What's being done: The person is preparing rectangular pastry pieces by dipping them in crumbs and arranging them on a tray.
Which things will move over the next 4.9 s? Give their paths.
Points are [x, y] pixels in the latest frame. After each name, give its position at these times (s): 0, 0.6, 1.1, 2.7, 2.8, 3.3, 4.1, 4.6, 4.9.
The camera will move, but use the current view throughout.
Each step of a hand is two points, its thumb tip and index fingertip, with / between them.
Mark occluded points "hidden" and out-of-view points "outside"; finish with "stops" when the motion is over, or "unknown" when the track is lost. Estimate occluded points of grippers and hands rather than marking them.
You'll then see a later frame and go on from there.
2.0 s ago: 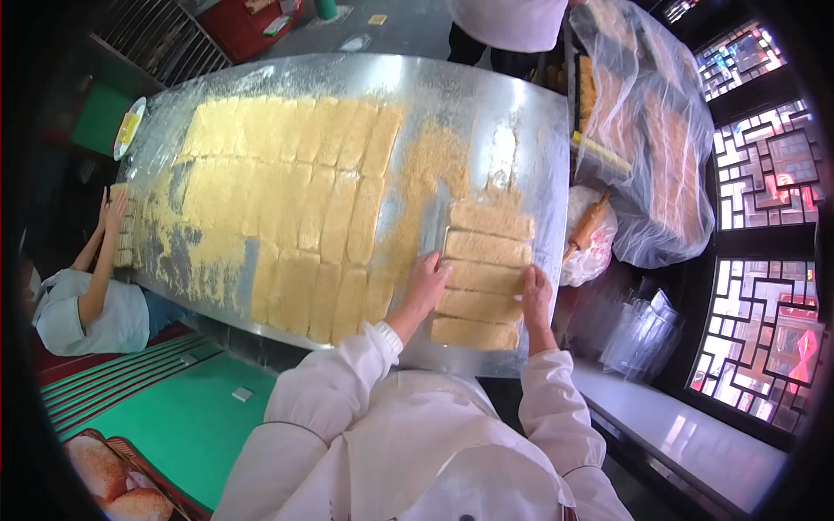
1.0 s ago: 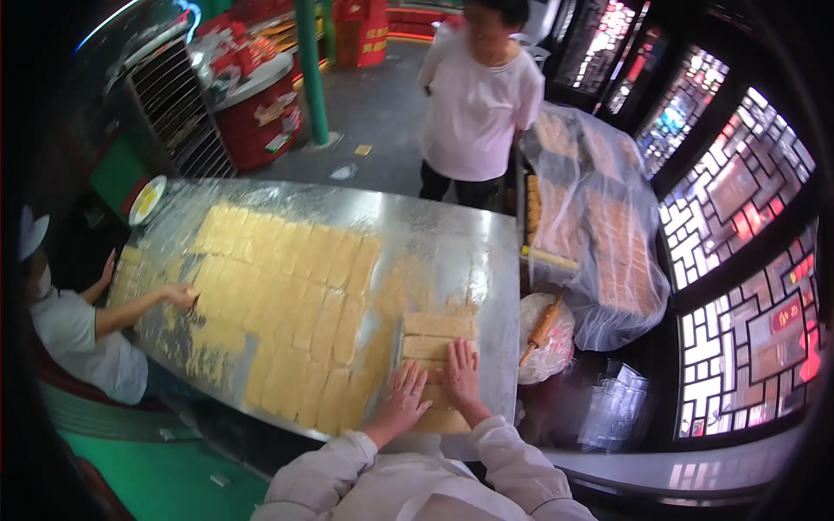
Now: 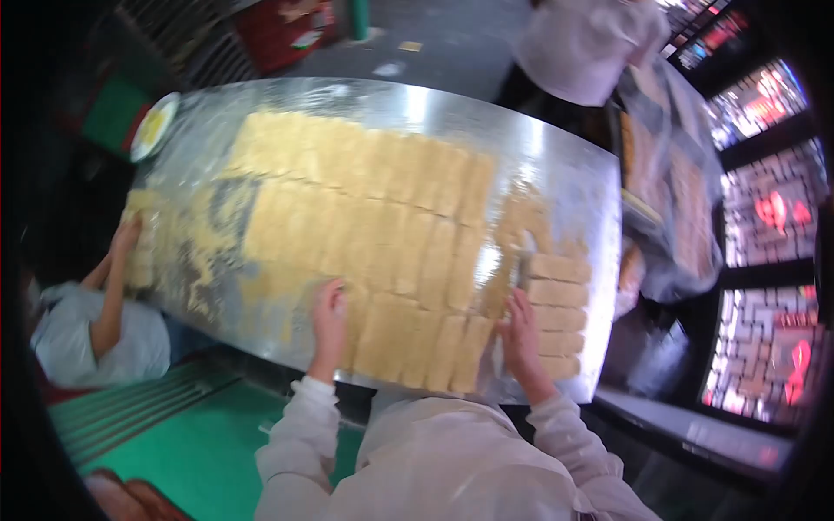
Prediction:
clear plastic sheet: [192, 159] [192, 159] [192, 159] [548, 306] [554, 326] [554, 327] [554, 318] [547, 326] [547, 326]
left hand: [341, 298]/[341, 284] [257, 270]/[255, 257] [182, 207]/[185, 210] [453, 354]/[461, 347] [485, 339]/[488, 319] [516, 344]/[510, 314] [524, 334]/[517, 300] [475, 358]/[471, 332] [457, 354]/[456, 331]
right hand: [501, 325]/[509, 301] [488, 326]/[500, 305] [440, 336]/[443, 317] [546, 358]/[552, 340] [573, 369]/[580, 350] [582, 358]/[592, 340] [587, 308]/[599, 285] [491, 171]/[490, 157] [483, 175]/[489, 157]

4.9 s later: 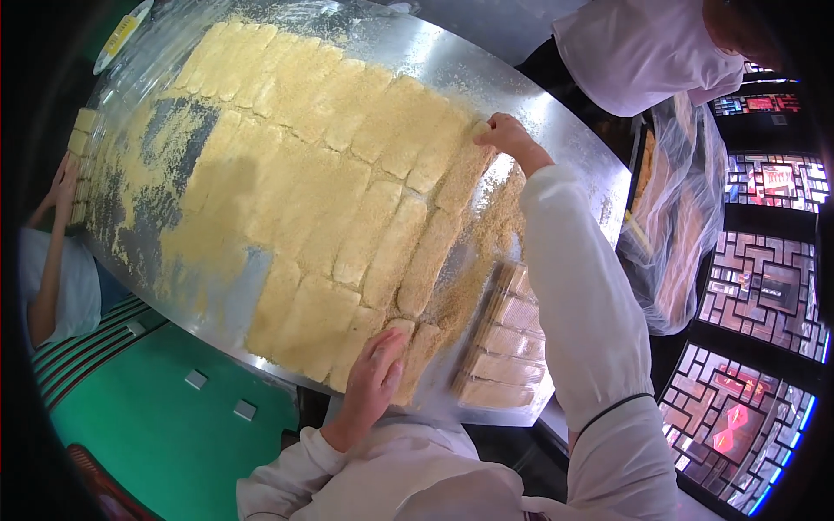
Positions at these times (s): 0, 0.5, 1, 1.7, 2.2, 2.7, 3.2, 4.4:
crumb-coated pastry strip: [465, 168] [549, 209] [592, 301] [537, 288] stops
crumb-coated pastry strip: [429, 262] [429, 262] [429, 262] [429, 262] [429, 262] [429, 262] [429, 262] [580, 319]
left hand: [398, 363]/[401, 337] [434, 342]/[437, 316] [496, 278]/[491, 248] [496, 282]/[499, 249] [508, 309]/[520, 264] unknown
right hand: [474, 142]/[487, 124] [574, 195]/[572, 177] [610, 298]/[606, 286] [556, 288]/[552, 281] [582, 306]/[594, 293] [529, 308]/[557, 285] [460, 238]/[468, 211] [576, 324]/[584, 313]

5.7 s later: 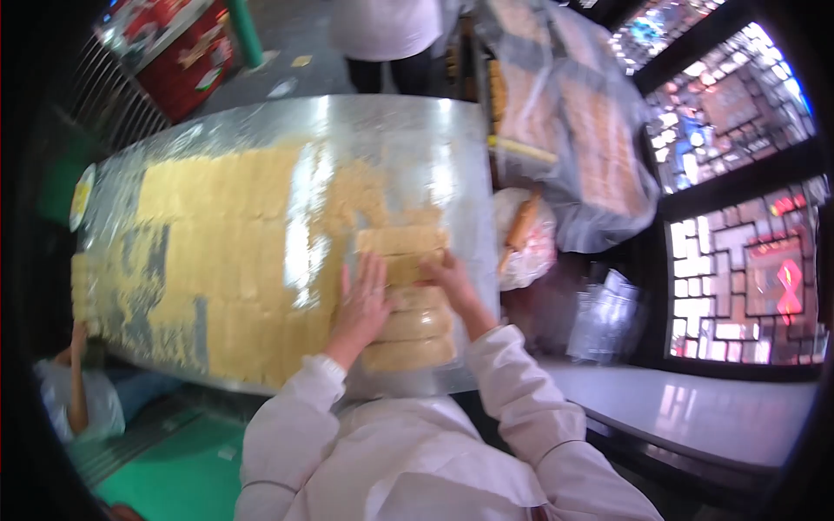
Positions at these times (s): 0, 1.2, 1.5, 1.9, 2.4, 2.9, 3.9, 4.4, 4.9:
crumb-coated pastry strip: [271, 260] [271, 260] [271, 260] [271, 260] [264, 280] [367, 259] [399, 301] stops
left hand: [391, 299]/[379, 261] [385, 305]/[368, 261] [386, 307]/[368, 267] [301, 353]/[288, 320] [276, 355]/[267, 329] [338, 336]/[334, 311] [372, 324]/[357, 289] unknown
right hand: [423, 259]/[423, 248] [412, 299]/[438, 260] [392, 276]/[403, 241] [281, 238]/[278, 217] [272, 269]/[273, 251] [383, 259]/[385, 243] [423, 292]/[421, 287] [456, 307]/[462, 290] [441, 317]/[445, 290]

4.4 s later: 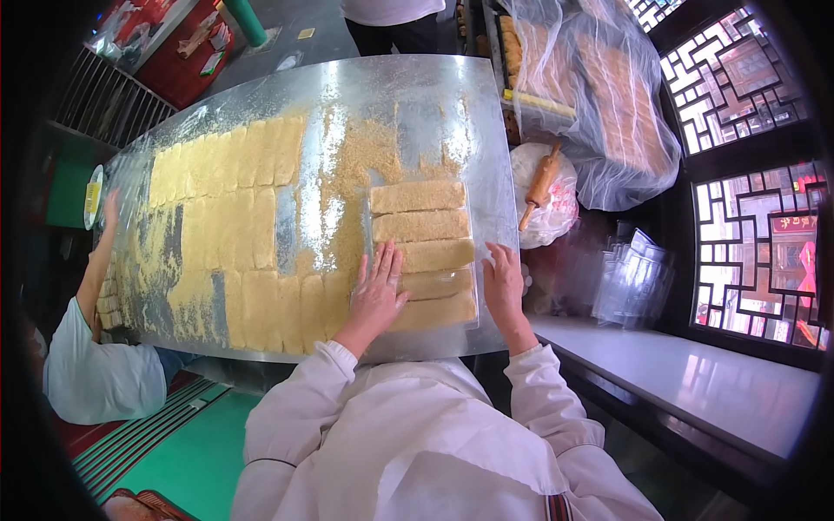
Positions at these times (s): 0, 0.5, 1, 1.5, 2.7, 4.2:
crumb-coated pastry strip: [336, 303] [336, 303] [336, 303] [336, 303] [336, 303] [428, 286]
right hand: [483, 262]/[489, 244] [468, 272]/[471, 245] [451, 279]/[465, 241] [465, 248]/[480, 234] [347, 282]/[347, 268] [451, 281]/[451, 276]

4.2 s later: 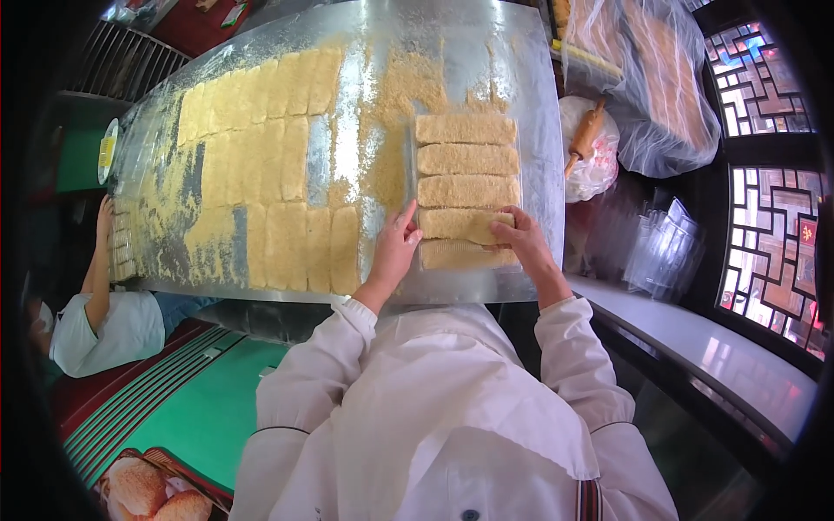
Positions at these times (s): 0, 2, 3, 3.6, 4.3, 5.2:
crumb-coated pastry strip: [344, 250] [352, 246] [385, 189] [474, 255] [472, 255] [466, 257]
left hand: [420, 236]/[414, 205] [338, 292]/[338, 276] [366, 258]/[368, 239] [422, 254]/[419, 244] [443, 287]/[447, 248] [438, 297]/[444, 252]
right hand: [492, 221]/[491, 216] [358, 222]/[356, 202] [404, 196]/[405, 177] [515, 248]/[512, 241] [490, 246]/[491, 244] [470, 287]/[484, 247]

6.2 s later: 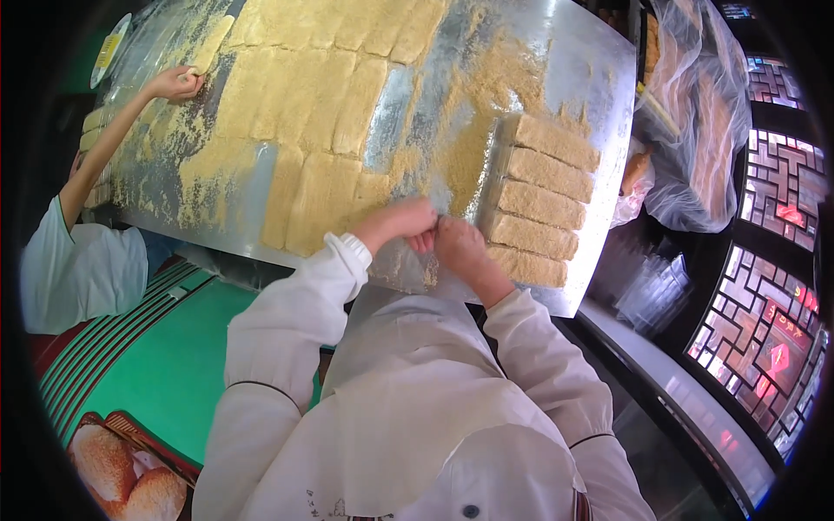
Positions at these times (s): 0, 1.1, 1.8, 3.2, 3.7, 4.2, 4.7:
stack of pastry strips on plastic sheets: [540, 204] [546, 219] [491, 191] [499, 192] stops
crumb-coated pastry strip: [556, 142] [554, 153] [502, 121] [510, 124] stops
crumb-coated pastry strip: [549, 173] [553, 186] [499, 156] stops
crumb-coated pastry strip: [541, 204] [546, 220] [491, 191] stops
crumb-coated pastry strip: [533, 237] [543, 250] [487, 225] [502, 226] stops
crumb-coated pastry strip: [526, 267] [538, 278] [480, 256] [492, 259] stops
left hand: [435, 219]/[432, 236] [512, 228]/[501, 215] [452, 184]/[422, 166] [492, 232]/[481, 182] [482, 269]/[497, 219] [501, 253]/[510, 203] [498, 243]/[512, 200]
right hand: [436, 230]/[440, 233] [591, 214]/[583, 216] [550, 192]/[550, 186] [490, 217]/[512, 175] [515, 225]/[536, 196] [558, 231]/[574, 209] [552, 220]/[563, 197]

